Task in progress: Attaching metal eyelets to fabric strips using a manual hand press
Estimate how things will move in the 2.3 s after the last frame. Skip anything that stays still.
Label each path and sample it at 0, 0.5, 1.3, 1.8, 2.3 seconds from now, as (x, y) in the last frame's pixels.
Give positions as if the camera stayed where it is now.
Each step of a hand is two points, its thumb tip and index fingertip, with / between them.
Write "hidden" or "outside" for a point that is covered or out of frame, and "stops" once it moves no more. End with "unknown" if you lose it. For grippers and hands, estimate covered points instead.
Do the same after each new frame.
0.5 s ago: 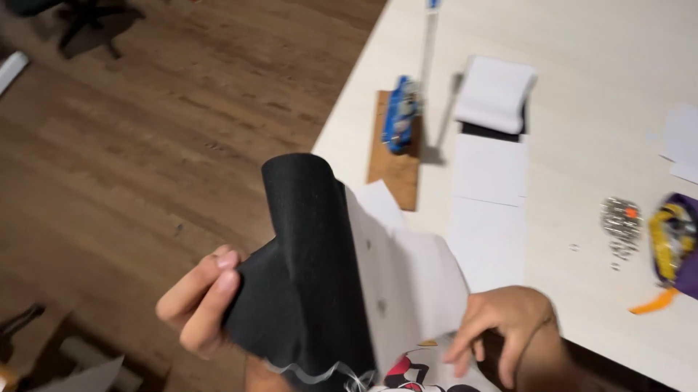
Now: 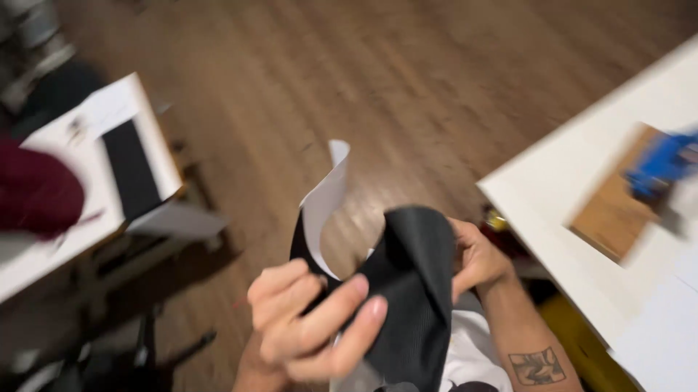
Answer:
black and white fabric strip with eyelets: (398, 294) (263, 219) (156, 94) (137, 157) (130, 164)
left hand: (364, 289)/(374, 307) (212, 283)/(211, 226) (155, 200)/(147, 210) (136, 197)/(139, 202) (136, 225)/(121, 228)
right hand: (449, 295)/(433, 252) (307, 175)/(314, 173) outside (121, 109)/(115, 100) (252, 178)/(261, 175)

